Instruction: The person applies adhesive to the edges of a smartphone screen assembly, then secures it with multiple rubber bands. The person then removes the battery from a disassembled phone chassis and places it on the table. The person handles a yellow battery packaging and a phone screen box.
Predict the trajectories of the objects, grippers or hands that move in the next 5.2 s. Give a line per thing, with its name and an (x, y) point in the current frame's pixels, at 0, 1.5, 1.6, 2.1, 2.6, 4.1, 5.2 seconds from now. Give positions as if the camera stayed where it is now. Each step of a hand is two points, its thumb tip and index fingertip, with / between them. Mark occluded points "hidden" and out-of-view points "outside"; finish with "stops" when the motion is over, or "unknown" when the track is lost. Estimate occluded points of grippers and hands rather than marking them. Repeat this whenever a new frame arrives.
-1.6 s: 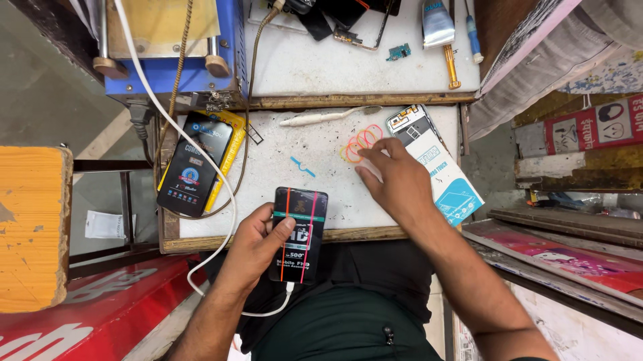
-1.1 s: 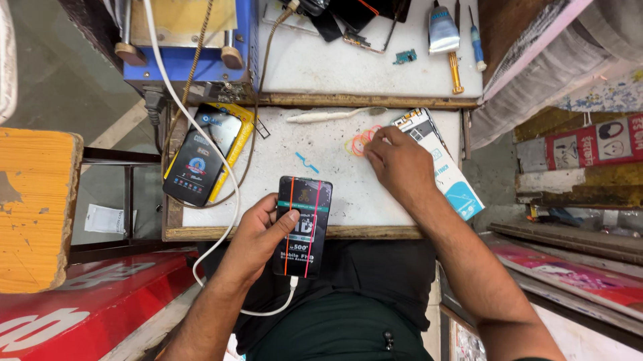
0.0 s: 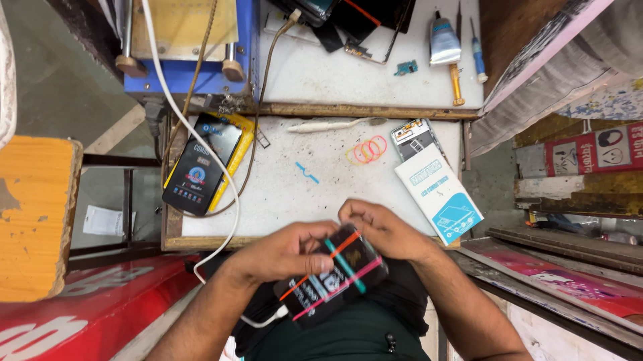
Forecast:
black smartphone with printed screen film: (330, 276) (344, 228) (336, 236) (335, 240) (351, 226) (355, 230) (352, 235)
small black SIM tray: (262, 138) (262, 138) (262, 138) (262, 138) (262, 138) (350, 190) hidden
orange rubber band: hidden (344, 240) (344, 237) (344, 216) (362, 216) (364, 198) (360, 205)
left hand: (329, 264)/(351, 250) (342, 241)/(341, 225) (334, 234)/(330, 215) (328, 233)/(333, 206) (358, 239)/(343, 204) (341, 188)/(344, 178) (355, 199)/(353, 191)
right hand: (347, 223)/(347, 229) (382, 317)/(359, 265) (352, 280)/(359, 260) (371, 220)/(365, 213) (372, 222)/(362, 205) (373, 206)/(358, 185) (370, 211)/(358, 186)

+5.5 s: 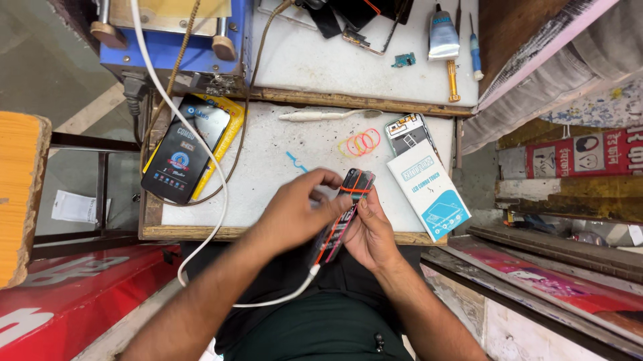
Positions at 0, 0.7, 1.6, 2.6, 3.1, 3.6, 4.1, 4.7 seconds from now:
black smartphone with printed screen film: (341, 218) (338, 211) (330, 271) (305, 229) (283, 199) (292, 214) (315, 250) (287, 204)
orange rubber band: (354, 191) (344, 204) (362, 257) (320, 183) (283, 159) (296, 173) (341, 222) (295, 168)
yellow rubber band: (345, 148) (345, 148) (345, 148) (345, 148) (345, 148) (333, 206) (342, 209) (354, 213)
left hand: (348, 204)/(340, 184) (335, 231)/(328, 214) (329, 273)/(336, 253) (293, 212)/(306, 202) (282, 207)/(283, 187) (287, 219)/(298, 199) (307, 256)/(326, 240) (277, 217)/(284, 189)
right hand: (363, 203)/(357, 177) (351, 207)/(360, 168) (361, 200)/(360, 236) (359, 196)/(366, 167) (356, 167)/(356, 152) (347, 202)/(343, 204) (345, 231)/(336, 231) (461, 218)/(442, 234)

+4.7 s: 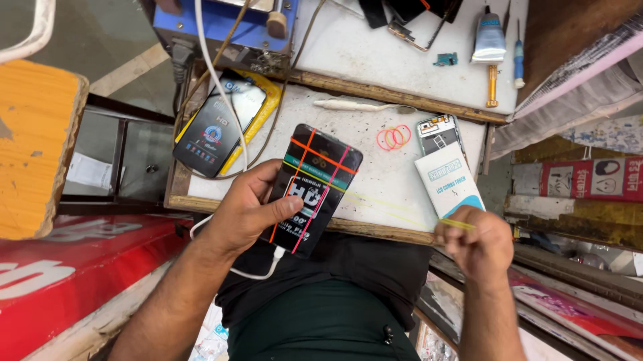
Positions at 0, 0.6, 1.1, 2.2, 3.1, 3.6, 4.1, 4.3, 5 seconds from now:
black smartphone with printed screen film: (310, 191) (348, 211) (341, 217) (302, 184) (353, 257) (313, 175) (356, 214) (357, 199) (354, 193)
orange rubber band: (323, 155) (368, 201) (358, 183) (310, 140) (393, 251) (319, 149) (396, 208) (388, 184) (369, 156)
yellow rubber band: (377, 207) (354, 223) (351, 202) (308, 159) (372, 256) (313, 169) (374, 213) (370, 204) (359, 177)
pink rubber band: (385, 139) (385, 139) (385, 139) (385, 139) (369, 205) (350, 196) (376, 184) (359, 201) (350, 198)
left hand: (300, 202)/(308, 175) (329, 229)/(340, 208) (333, 224)/(347, 199) (297, 201)/(299, 176) (334, 273)/(343, 253) (304, 202)/(302, 174) (337, 231)/(345, 217) (342, 219)/(350, 200) (336, 211)/(347, 189)
right hand: (482, 225)/(459, 238) (370, 282)/(358, 238) (374, 220)/(374, 215) (382, 152)/(388, 146) (468, 178)/(393, 188) (472, 193)/(448, 193) (479, 186)/(399, 157) (425, 253)/(370, 214) (384, 211)/(388, 196)

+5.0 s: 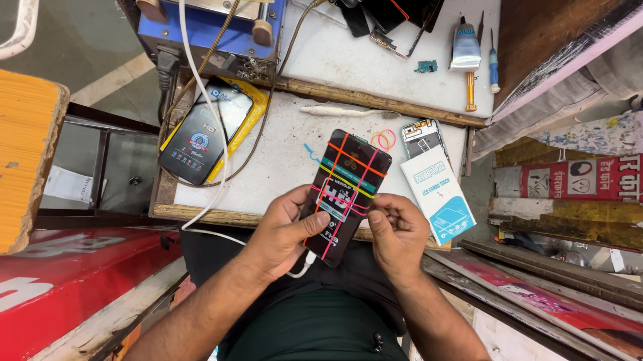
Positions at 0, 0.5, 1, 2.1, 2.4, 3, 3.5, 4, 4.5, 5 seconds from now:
black smartphone with printed screen film: (343, 198) (342, 202) (353, 201) (376, 172) (371, 168) (373, 173) (371, 211) (374, 211) (326, 202) (306, 217)
white charging cable: (225, 155) (225, 155) (225, 155) (225, 157) (226, 160) (225, 160) (210, 149) (208, 151) (220, 158) (221, 156)
orange rubber band: (356, 160) (355, 163) (372, 164) (412, 147) (402, 139) (407, 145) (414, 202) (413, 222) (341, 241) (301, 259)
yellow rubber band: (347, 182) (346, 183) (361, 184) (395, 160) (387, 152) (391, 160) (396, 205) (398, 218) (337, 229) (304, 243)
pink rubber band: (339, 202) (346, 210) (350, 205) (377, 174) (371, 168) (373, 178) (375, 209) (380, 211) (334, 207) (312, 223)
left hand: (325, 215)/(335, 194) (328, 218)/(335, 190) (340, 222)/(323, 187) (328, 221)/(324, 204) (330, 216)/(326, 205) (331, 221)/(329, 226) (314, 229)/(312, 215) (300, 255)/(285, 245) (314, 203)/(319, 202) (301, 202)/(307, 199)
right hand: (372, 215)/(375, 200) (364, 225)/(366, 221) (382, 220)/(391, 206) (371, 191)/(381, 164) (370, 199)/(377, 167) (370, 207)/(379, 171) (443, 213)/(392, 187) (441, 199)/(398, 188) (387, 214)/(359, 203) (371, 161)/(376, 154)

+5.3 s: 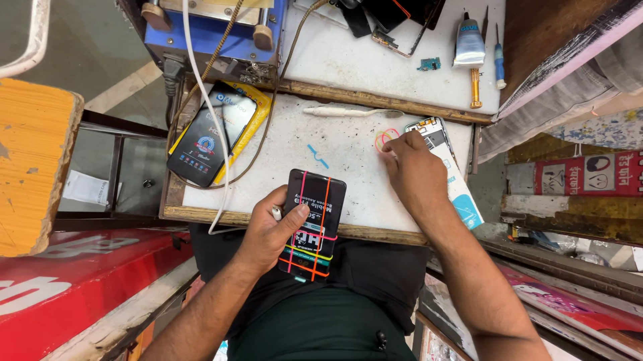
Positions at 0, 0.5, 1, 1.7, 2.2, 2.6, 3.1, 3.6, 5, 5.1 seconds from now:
black smartphone with printed screen film: (311, 226) (316, 225) (334, 253) (322, 228) (363, 214) (317, 217) (366, 207) (334, 200) (345, 225) (344, 227)
white charging cable: (226, 160) (227, 159) (227, 160) (224, 157) (219, 157) (212, 153) (215, 158) (211, 156) (221, 155) (222, 154)
orange rubber band: (303, 268) (305, 268) (304, 290) (296, 268) (298, 264) (299, 262) (305, 252) (311, 242) (331, 274) (330, 274)
yellow rubber band: (307, 252) (310, 251) (317, 278) (309, 256) (308, 252) (308, 248) (315, 239) (322, 229) (337, 256) (336, 255)
pink rubber band: (315, 235) (319, 234) (335, 268) (327, 243) (323, 236) (320, 231) (328, 222) (336, 213) (349, 235) (347, 235)
pink rubber band: (383, 143) (364, 165) (358, 180) (349, 202) (363, 196) (363, 208) (369, 204) (354, 179) (354, 188) (352, 189)
left hand: (305, 209)/(314, 201) (309, 205)/(317, 194) (335, 234)/(352, 221) (329, 217)/(330, 192) (349, 225)/(355, 212) (317, 211)/(314, 183) (355, 214)/(361, 200) (339, 191)/(332, 161) (340, 204)/(350, 183) (340, 204)/(349, 183)
right hand: (381, 159)/(387, 151) (379, 167)/(378, 169) (360, 210)/(360, 206) (421, 243)/(420, 232) (437, 217)/(374, 174) (405, 216)/(412, 220) (376, 200)/(370, 186) (394, 141)/(364, 155) (384, 193)/(387, 166) (385, 190)/(385, 168)

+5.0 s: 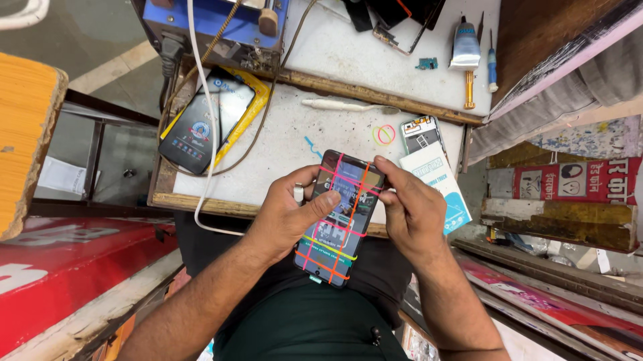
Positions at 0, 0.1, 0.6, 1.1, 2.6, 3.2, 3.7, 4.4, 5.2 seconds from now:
black smartphone with printed screen film: (339, 219) (337, 221) (342, 230) (321, 260) (296, 198) (305, 198) (325, 216) (289, 187) (319, 199)
white charging cable: (215, 142) (216, 142) (213, 143) (210, 143) (206, 135) (206, 136) (211, 139) (210, 124) (207, 132)
orange rubber band: (323, 267) (322, 267) (327, 276) (285, 286) (282, 243) (291, 241) (301, 258) (279, 238) (299, 246)
yellow rubber band: (330, 249) (328, 249) (333, 259) (303, 279) (289, 226) (299, 226) (311, 243) (284, 222) (310, 232)
pink rubber band: (342, 229) (340, 229) (346, 239) (326, 270) (300, 209) (309, 208) (327, 229) (294, 201) (321, 215)
pink rubber band: (351, 180) (348, 182) (352, 190) (359, 239) (306, 157) (318, 160) (345, 181) (294, 148) (329, 170)
yellow-green rubber band: (382, 135) (382, 135) (382, 135) (382, 135) (380, 136) (363, 148) (356, 167) (346, 196) (358, 201)
pink rubber band: (387, 133) (387, 133) (387, 133) (387, 133) (384, 135) (330, 149) stops
left hand: (335, 197)/(344, 177) (335, 197)/(343, 178) (339, 208)/(346, 192) (341, 250)/(336, 240) (290, 195)/(297, 185) (299, 194)/(307, 184) (317, 210)/(331, 200) (277, 189)/(287, 175) (308, 210)/(310, 190)
right hand: (377, 189)/(382, 161) (378, 186)/(379, 164) (383, 187)/(378, 173) (352, 193)/(346, 216) (378, 144)/(382, 141) (365, 155)/(366, 155) (352, 192)/(359, 189) (449, 204)/(439, 212) (404, 210)/(402, 214)

